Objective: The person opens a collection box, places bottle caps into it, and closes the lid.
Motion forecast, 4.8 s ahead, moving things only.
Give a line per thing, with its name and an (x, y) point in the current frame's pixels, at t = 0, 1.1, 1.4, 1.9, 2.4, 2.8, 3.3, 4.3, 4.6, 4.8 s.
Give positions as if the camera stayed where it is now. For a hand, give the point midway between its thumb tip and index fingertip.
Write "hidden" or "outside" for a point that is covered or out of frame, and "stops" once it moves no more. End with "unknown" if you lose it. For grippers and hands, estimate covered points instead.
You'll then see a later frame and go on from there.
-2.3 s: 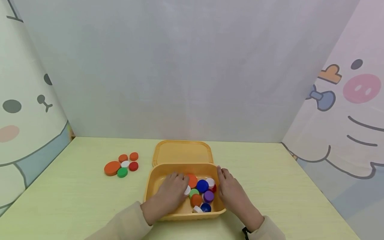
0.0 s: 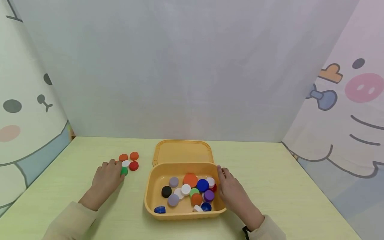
green bottle cap: (124, 171) (125, 170) (130, 165) (145, 164) (164, 175) (173, 182) stops
left hand: (118, 175) (119, 173) (125, 169) (142, 169) (162, 178) (171, 186) (173, 188) (160, 170) (141, 165) (137, 165)

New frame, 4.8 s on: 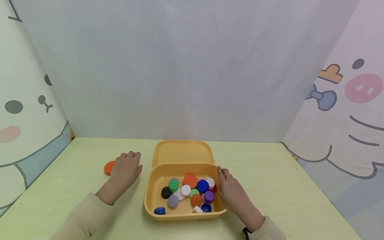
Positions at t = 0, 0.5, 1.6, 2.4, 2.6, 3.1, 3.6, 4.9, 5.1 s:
red bottle cap: (134, 166) (135, 166) (136, 164) (152, 162) (160, 167) (165, 177) (164, 179) stops
left hand: (136, 165) (131, 167) (132, 167) (150, 166) (158, 171) (164, 180) (163, 182) (162, 187) (161, 185)

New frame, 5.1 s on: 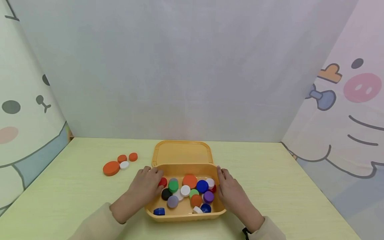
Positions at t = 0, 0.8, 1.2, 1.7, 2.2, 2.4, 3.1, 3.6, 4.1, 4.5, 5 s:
large orange bottle cap: (111, 168) (111, 168) (112, 167) (113, 167) (112, 167) (112, 167) (116, 164) (135, 164) (162, 175) (178, 191) (184, 198)
left hand: (160, 186) (139, 169) (122, 167) (108, 170) (107, 173) (108, 172) (112, 169) (132, 167) (161, 179) (180, 195) (187, 202)

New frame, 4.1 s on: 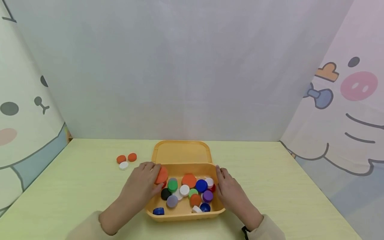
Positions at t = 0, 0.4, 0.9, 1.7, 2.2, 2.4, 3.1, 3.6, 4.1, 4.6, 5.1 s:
large orange bottle cap: (161, 175) (177, 191) (183, 197) stops
left hand: (160, 179) (179, 194) (186, 201) (186, 203) (172, 184) (162, 175) (129, 168) (119, 170) stops

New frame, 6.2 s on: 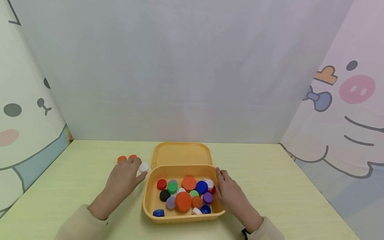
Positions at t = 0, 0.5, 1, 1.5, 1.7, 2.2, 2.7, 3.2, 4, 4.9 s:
white bottle cap: (143, 167) (154, 178) (159, 185) (160, 190) stops
left hand: (140, 173) (152, 182) (157, 190) (157, 195) (157, 195) (157, 196) (157, 189) (147, 172) (129, 165) (127, 162)

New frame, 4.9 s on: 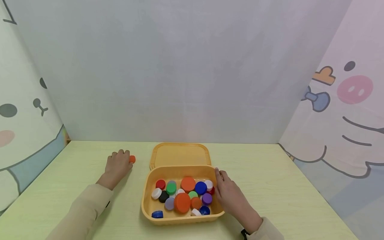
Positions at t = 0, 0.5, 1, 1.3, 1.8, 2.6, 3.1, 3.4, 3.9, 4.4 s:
small orange bottle cap: (131, 159) (133, 160) (133, 160) (136, 160) (145, 161) (171, 173) (180, 182) stops
left hand: (125, 163) (127, 163) (128, 164) (132, 163) (143, 164) (171, 179) (179, 186) (179, 186) (178, 187) (177, 184)

